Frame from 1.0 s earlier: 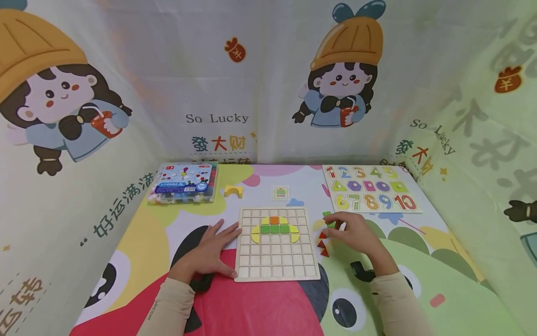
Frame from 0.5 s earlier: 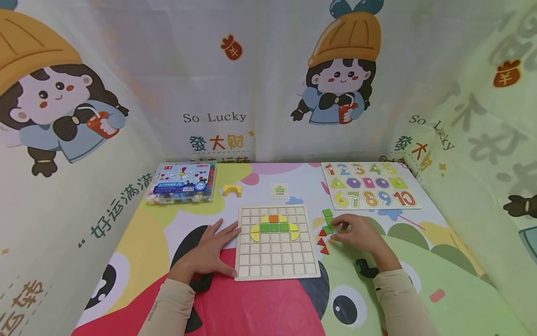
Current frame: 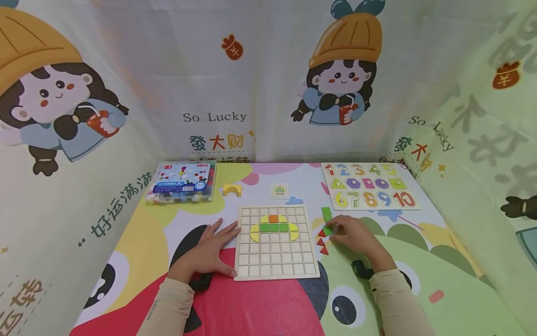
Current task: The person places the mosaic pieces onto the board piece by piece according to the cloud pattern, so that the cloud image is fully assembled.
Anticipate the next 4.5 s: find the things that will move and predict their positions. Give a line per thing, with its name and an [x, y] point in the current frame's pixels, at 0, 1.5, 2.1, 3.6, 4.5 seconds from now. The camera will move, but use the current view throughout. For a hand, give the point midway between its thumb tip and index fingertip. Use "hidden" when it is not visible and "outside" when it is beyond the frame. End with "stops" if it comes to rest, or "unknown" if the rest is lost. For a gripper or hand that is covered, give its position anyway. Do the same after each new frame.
green square tile: [328, 231] [273, 231] [264, 237] stops
right hand: [329, 234] [272, 236] [263, 243] [312, 235] [332, 223]

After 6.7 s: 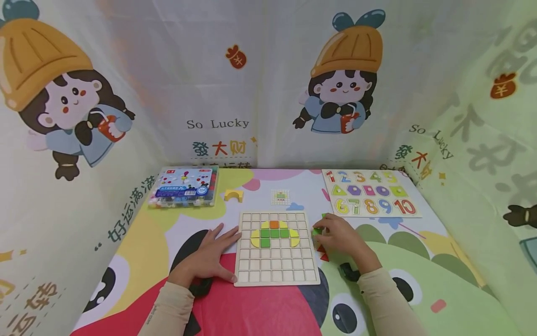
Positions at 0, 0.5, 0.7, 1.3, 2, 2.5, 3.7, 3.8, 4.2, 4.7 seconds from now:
green square tile: [317, 232] [284, 237] [278, 242] stops
right hand: [314, 236] [279, 246] [275, 247] [272, 248] [275, 253] [311, 236] [326, 223] [326, 224] [329, 226] [330, 228]

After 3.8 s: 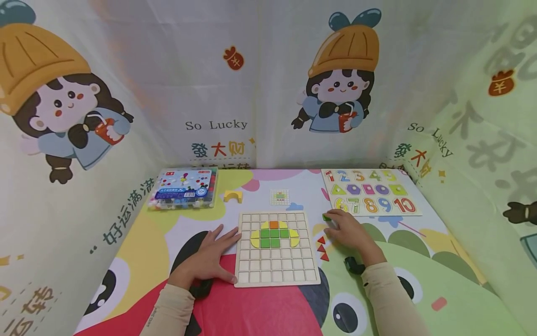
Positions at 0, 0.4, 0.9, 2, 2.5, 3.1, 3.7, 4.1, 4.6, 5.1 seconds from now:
green square tile: [326, 218] [327, 223] [329, 225] [291, 240] [285, 242] stops
right hand: [326, 223] [328, 226] [329, 228] [292, 243] [286, 247] [284, 247] [284, 248] [287, 248] [321, 235] [325, 243]

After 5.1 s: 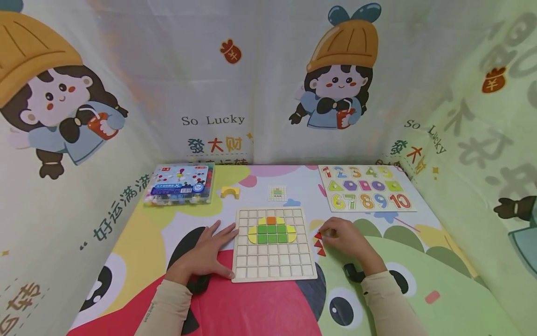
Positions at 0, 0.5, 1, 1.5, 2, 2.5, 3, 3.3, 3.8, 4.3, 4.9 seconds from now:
red triangle tile: [318, 235] [318, 236] [318, 235] [278, 246] [265, 249] stops
right hand: [322, 238] [320, 239] [315, 241] [277, 252] [262, 258] [260, 260] [260, 259] [260, 260] [277, 253] [314, 246] [325, 244]

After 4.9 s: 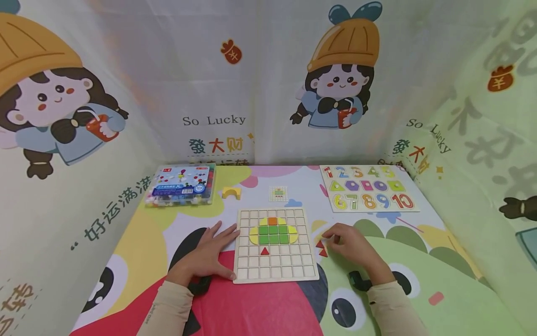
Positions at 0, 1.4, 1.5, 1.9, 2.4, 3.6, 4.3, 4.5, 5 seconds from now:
red triangle tile: [320, 245] [320, 241] [317, 241] [287, 248] [275, 251] stops
right hand: [327, 244] [318, 248] [315, 248] [287, 256] [273, 259] [274, 260] [321, 247] [325, 250] [323, 257]

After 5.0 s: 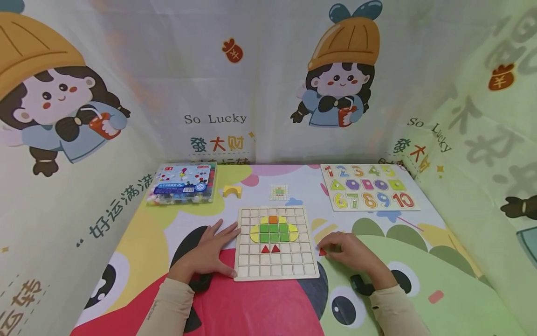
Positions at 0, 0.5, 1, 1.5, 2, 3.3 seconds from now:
red triangle tile: [322, 252] [323, 249] [324, 245] [294, 244] [285, 249] [285, 249]
right hand: [324, 255] [324, 254] [324, 251] [293, 251] [283, 256] [296, 258]

